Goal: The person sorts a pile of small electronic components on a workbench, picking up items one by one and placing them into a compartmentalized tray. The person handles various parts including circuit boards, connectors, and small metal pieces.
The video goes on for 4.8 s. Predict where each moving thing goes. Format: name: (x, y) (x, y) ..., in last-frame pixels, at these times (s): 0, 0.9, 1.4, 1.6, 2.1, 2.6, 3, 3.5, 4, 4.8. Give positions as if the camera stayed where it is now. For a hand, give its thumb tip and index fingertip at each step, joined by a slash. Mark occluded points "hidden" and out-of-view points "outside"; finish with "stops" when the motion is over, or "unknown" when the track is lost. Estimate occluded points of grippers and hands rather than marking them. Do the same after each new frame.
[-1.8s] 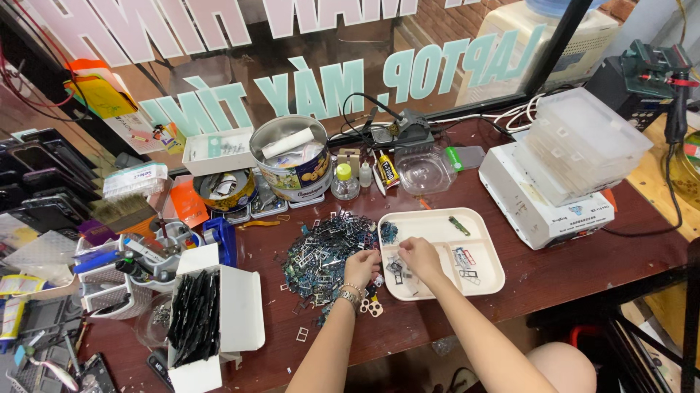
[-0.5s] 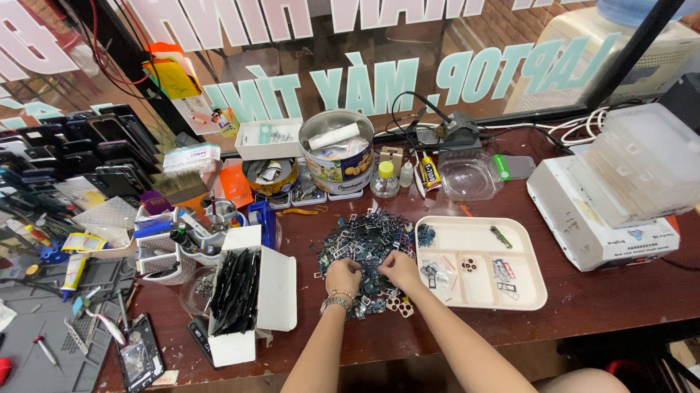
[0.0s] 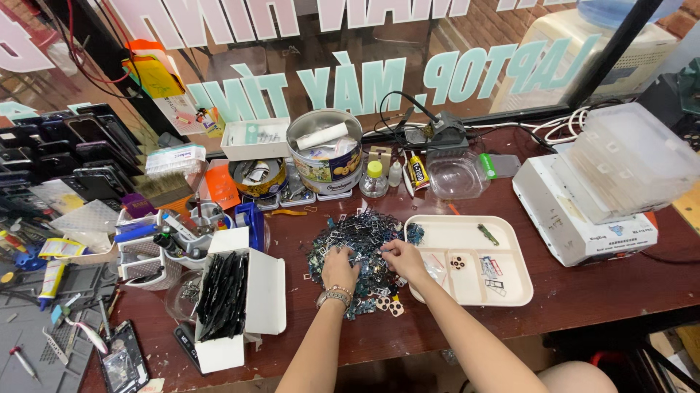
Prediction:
small SIM card tray: (384, 253) (404, 241) (400, 243) (400, 244) (457, 249) (483, 253) hidden hidden hidden hidden
left hand: (359, 266)/(351, 254) (388, 248)/(386, 245) (395, 246)/(393, 246) (398, 249)/(397, 248) (440, 255)/(441, 252) (480, 256)/(474, 252) (431, 237)/(431, 237) (358, 237)/(358, 235) (337, 257)/(336, 256) (345, 270)/(347, 268)
right hand: (383, 254)/(382, 251) (410, 242)/(408, 238) (407, 239)/(403, 239) (403, 242)/(401, 242) (462, 247)/(458, 243) (486, 255)/(491, 250) (436, 238)/(436, 232) (384, 255)/(380, 249) (361, 302)/(362, 277) (358, 265)/(361, 265)

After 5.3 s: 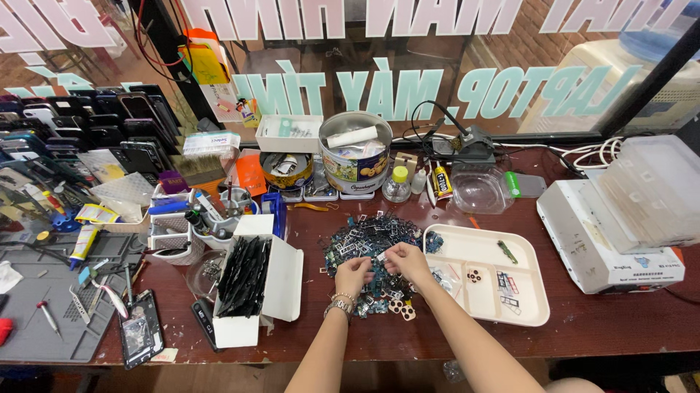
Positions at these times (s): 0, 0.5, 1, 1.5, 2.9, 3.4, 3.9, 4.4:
small blue circuit board: (381, 257) (380, 261) (416, 254) (431, 239) hidden hidden hidden hidden
thin metal SIM tray frame: hidden hidden hidden hidden (375, 262) (379, 259) (401, 259) (404, 267)
left hand: (368, 261)/(369, 259) (374, 263)/(374, 257) (406, 261)/(411, 255) (414, 255)/(421, 252) (362, 261)/(359, 257) (370, 257)/(372, 254) (368, 270)/(368, 268) (385, 292)/(382, 289)
right hand: (388, 252)/(386, 254) (387, 259)/(385, 263) (421, 256)/(422, 251) (436, 243)/(441, 240) (390, 264)/(388, 261) (387, 264)/(384, 260) (405, 260)/(402, 258) (407, 265)/(405, 268)

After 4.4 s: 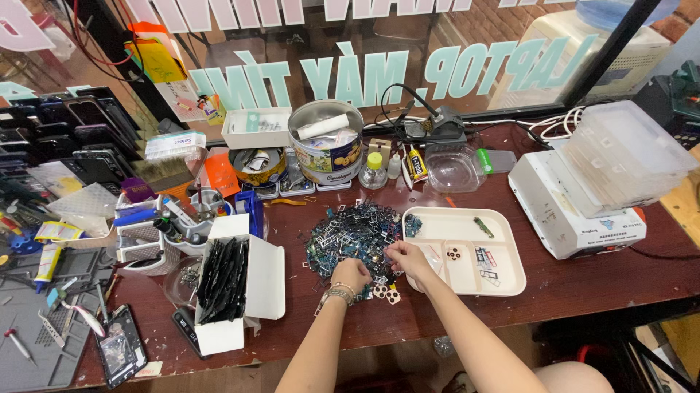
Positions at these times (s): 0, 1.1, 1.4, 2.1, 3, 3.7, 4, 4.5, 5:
thin metal SIM tray frame: (386, 253) (481, 253) hidden hidden hidden hidden hidden hidden hidden
small dark flex connector: hidden hidden hidden hidden hidden hidden (347, 255) (406, 234) (447, 221)
left hand: (369, 280)/(367, 277) (474, 258)/(474, 251) (450, 243)/(454, 240) (354, 256)/(353, 253) (344, 268)/(339, 267) (332, 262)/(331, 258) (341, 261)/(341, 256) (395, 244)/(393, 242) (406, 238)/(412, 237)
right hand: (388, 251)/(387, 254) (485, 255)/(491, 247) (459, 243)/(462, 238) (374, 267)/(371, 255) (375, 259)/(372, 254) (354, 267)/(358, 260) (355, 252)/(353, 250) (411, 234)/(410, 231) (446, 228)/(448, 213)

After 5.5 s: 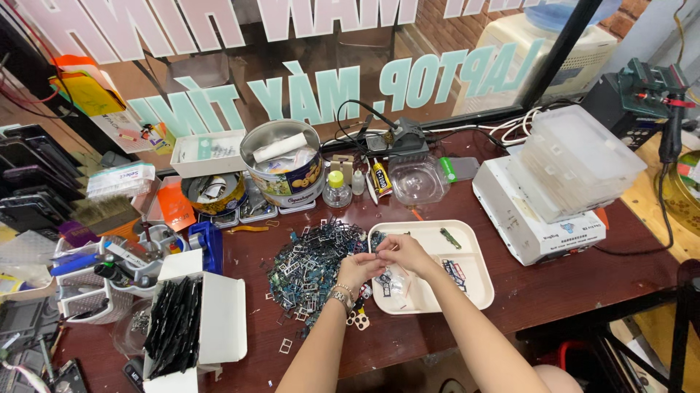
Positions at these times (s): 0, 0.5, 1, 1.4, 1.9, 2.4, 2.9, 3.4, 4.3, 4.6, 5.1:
tiny metal strip: (378, 257) (385, 258) (374, 265) (420, 269) (419, 265) (420, 283) (422, 288) stops
left hand: (379, 263)/(378, 258) (376, 265)/(372, 259) (374, 267)/(370, 257) (407, 279)/(410, 268) (389, 271)/(393, 264) (366, 266)/(371, 261) (367, 265)/(371, 261) (311, 286)/(309, 284) (324, 290)/(317, 290) (321, 283)/(321, 281) (317, 282)/(315, 283)
right hand: (381, 255)/(379, 253) (395, 257)/(394, 252) (379, 268)/(380, 267) (428, 274)/(426, 268) (423, 266)/(423, 264) (424, 280)/(424, 281) (399, 256)/(400, 256) (340, 296)/(336, 288) (329, 290)/(329, 284) (330, 284)/(330, 276) (335, 281)/(336, 276)

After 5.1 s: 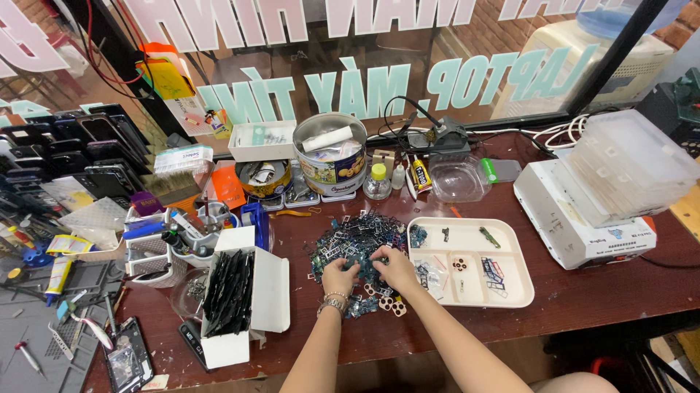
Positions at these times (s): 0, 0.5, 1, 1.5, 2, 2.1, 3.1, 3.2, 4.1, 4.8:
small blue circuit board: (372, 261) (381, 256) (423, 238) (415, 236) hidden hidden hidden hidden hidden hidden
silver SIM card tray: hidden hidden hidden hidden hidden hidden (395, 262) (397, 262) (428, 255) hidden
left hand: (358, 266)/(356, 267) (377, 261)/(373, 257) (421, 254)/(421, 242) (386, 240)/(390, 236) (346, 266)/(347, 263) (348, 270)/(344, 265) (373, 278)/(362, 274) (374, 273)/(367, 273) (403, 258)/(403, 259) (368, 269)/(359, 262)
right hand: (376, 266)/(377, 262) (384, 261)/(384, 258) (432, 238)/(433, 228) (417, 238)/(416, 230) (382, 263)/(378, 258) (382, 265)/(379, 260) (398, 260)/(397, 259) (401, 258)/(400, 258) (431, 258)/(431, 249) (391, 262)/(389, 257)

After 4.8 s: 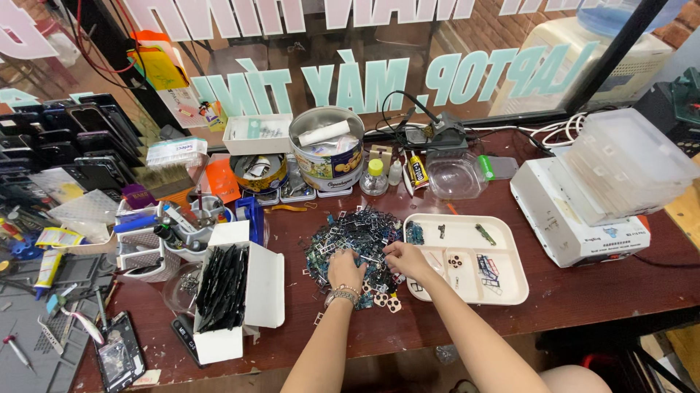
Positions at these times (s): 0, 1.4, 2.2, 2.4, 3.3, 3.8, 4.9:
teal circuit board piece: (358, 260) (376, 243) (430, 244) (422, 234) hidden hidden hidden
left hand: (364, 265)/(355, 257) (369, 238)/(372, 234) (420, 253)/(418, 248) (413, 258)/(417, 246) (361, 255)/(357, 256) (363, 286)/(355, 280) (357, 273)/(355, 272)
right hand: (387, 258)/(384, 253) (395, 236)/(390, 234) (433, 253)/(434, 248) (428, 243)/(434, 237) (385, 262)/(381, 259) (391, 274)/(390, 269) (376, 276)/(380, 268)

